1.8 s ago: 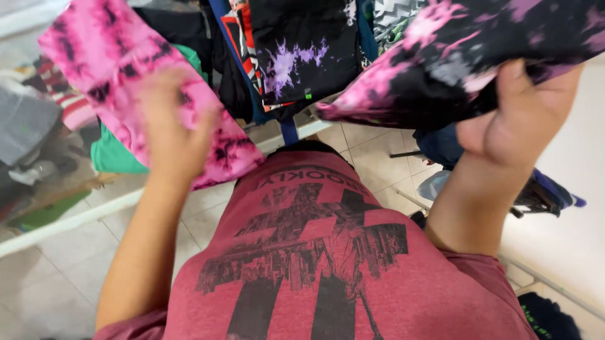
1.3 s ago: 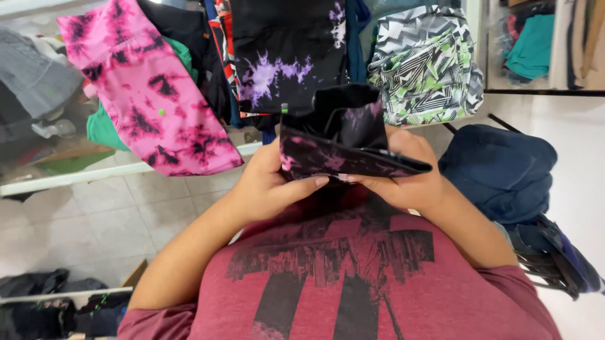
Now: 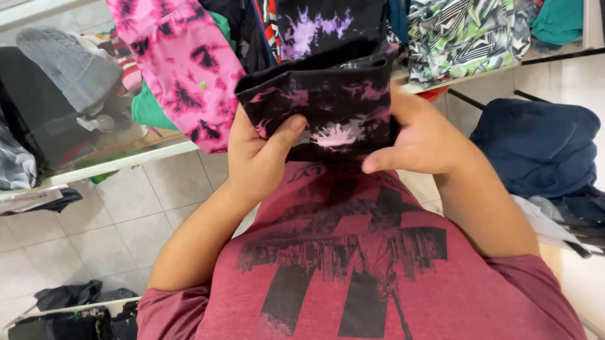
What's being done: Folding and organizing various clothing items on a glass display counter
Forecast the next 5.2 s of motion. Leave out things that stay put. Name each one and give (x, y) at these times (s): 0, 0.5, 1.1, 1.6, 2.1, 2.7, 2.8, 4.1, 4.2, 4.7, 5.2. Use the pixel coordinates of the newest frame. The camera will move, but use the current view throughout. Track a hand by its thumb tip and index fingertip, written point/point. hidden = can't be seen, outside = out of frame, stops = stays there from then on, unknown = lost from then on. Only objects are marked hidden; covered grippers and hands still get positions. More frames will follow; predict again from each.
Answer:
black leggings with pink and purple tie-dye: (326, 109) (310, 155) (399, 98) (541, 45) (500, 34) (512, 7) outside (469, 77) (467, 80) (514, 76) (485, 92)
left hand: (301, 118)/(286, 90) (303, 184)/(290, 115) (424, 121)/(402, 93) (513, 127)/(500, 113) (479, 60)/(484, 42) outside (535, 1)/outside (483, 95)/(471, 105) (489, 95)/(475, 104) (573, 71)/(550, 87) outside/(455, 5)
right hand: (363, 166)/(347, 104) (327, 190)/(332, 162) (417, 118)/(411, 99) (558, 51)/(542, 45) (493, 90)/(488, 83) (530, 7)/outside (530, 27)/(529, 0) (462, 82)/(493, 64) (463, 83)/(486, 76) (488, 75)/(476, 63) (462, 45)/(455, 68)

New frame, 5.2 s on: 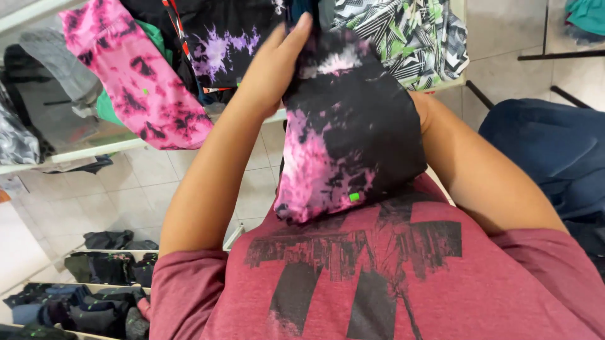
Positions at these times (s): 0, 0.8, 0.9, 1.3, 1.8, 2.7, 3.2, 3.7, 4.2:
black leggings with pink and purple tie-dye: (350, 132) (242, 39) (218, 28) (210, 25) (207, 21) (198, 33) (203, 31) (216, 30) (237, 31)
left hand: (310, 25)/(319, 41) (153, 91)/(129, 37) (159, 56)/(141, 9) (153, 60)/(155, 46) (163, 69)/(169, 65) (185, 49)/(196, 44) (188, 50)/(192, 32) (212, 57)/(200, 36) (244, 92)/(210, 53)
right hand: (324, 84)/(326, 105) (287, 36)/(287, 55) (279, 33)/(279, 52) (269, 49)/(266, 64) (271, 50)/(262, 57) outside outside (249, 2)/outside (308, 77)/(312, 33)

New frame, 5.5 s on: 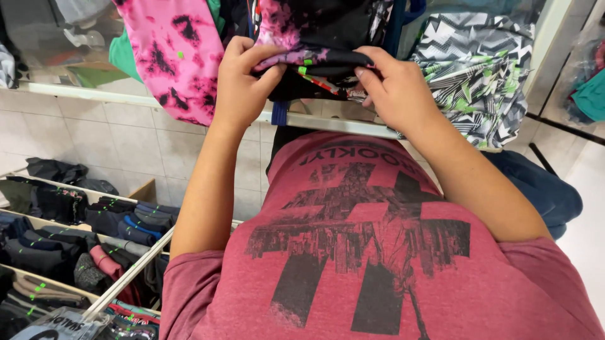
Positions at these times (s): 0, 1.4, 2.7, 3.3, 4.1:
black leggings with pink and purple tie-dye: (317, 36) (306, 43) stops
pink tie-dye leggings: (175, 52) (172, 64) (115, 43) outside outside
left hand: (280, 66)/(283, 49) (216, 78)/(201, 61) (90, 90)/(88, 90) outside outside
right hand: (361, 75)/(354, 59) (364, 45)/outside (131, 55)/(158, 33) outside outside

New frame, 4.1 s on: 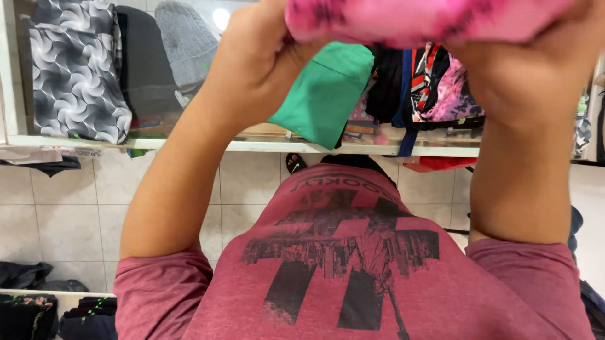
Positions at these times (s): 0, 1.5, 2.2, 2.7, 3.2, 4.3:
pink tie-dye leggings: (425, 19) (329, 86) (341, 110) (494, 72) (464, 79) (448, 77)
green, black and white geometric leggings: (581, 132) (581, 132) (581, 132) (581, 132) (581, 132) (532, 122)
left hand: (320, 33)/(324, 19) (306, 95)/(290, 70) (340, 112)/(337, 90) (497, 90)/(492, 56) (474, 58)/(470, 52) (539, 152)/(530, 149)
right hand: (444, 29)/(474, 43) (356, 79)/(371, 65) (365, 114)/(359, 102) (565, 65)/(570, 38) (512, 54)/(522, 49) (562, 124)/(593, 119)

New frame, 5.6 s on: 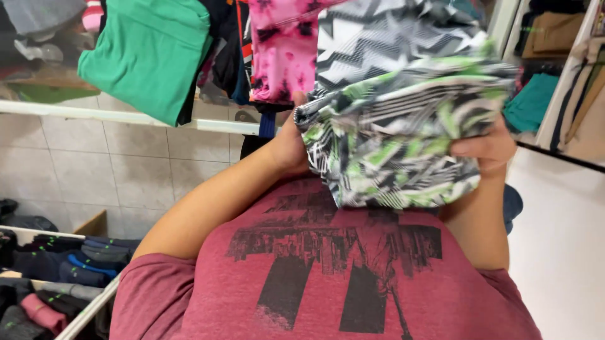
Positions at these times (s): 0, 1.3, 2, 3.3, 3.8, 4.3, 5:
green, black and white geometric leggings: (402, 137) (420, 111) (422, 112) (279, 106) (343, 104) (462, 58) (448, 33)
grey and white zigzag leggings: (397, 36) (450, 66) (453, 67) (424, 97) (489, 134) (567, 194) (488, 116)
left hand: (300, 91)/(362, 93) (396, 123)/(392, 88) (358, 145)/(358, 136) (276, 124)/(275, 83) (355, 103)/(359, 89) (511, 4)/outside (442, 131)/(461, 100)
right hand: (460, 149)/(457, 100) (454, 110)/(496, 93) (464, 121)/(466, 110) (435, 104)/(471, 103) (498, 155)/(519, 128) (567, 226)/(604, 199) (503, 155)/(525, 106)

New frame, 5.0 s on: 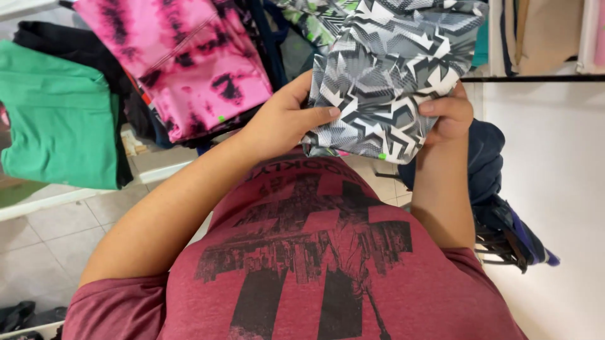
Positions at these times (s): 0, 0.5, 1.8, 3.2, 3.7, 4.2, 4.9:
grey and white zigzag leggings: (392, 80) (346, 79) (400, 93) (398, 81) stops
grey leggings with pink, blue and yellow print: (340, 155) (317, 132) (382, 59) (275, 108) (185, 194) outside outside
left hand: (340, 116)/(345, 81) (286, 95)/(287, 78) (339, 145)/(353, 133) (248, 144)/(240, 139) (147, 246)/(131, 211) outside outside
right hand: (416, 114)/(416, 61) (387, 73)/(375, 62) (404, 105)/(407, 65) (369, 107)/(349, 80) (225, 199)/(211, 179) outside outside

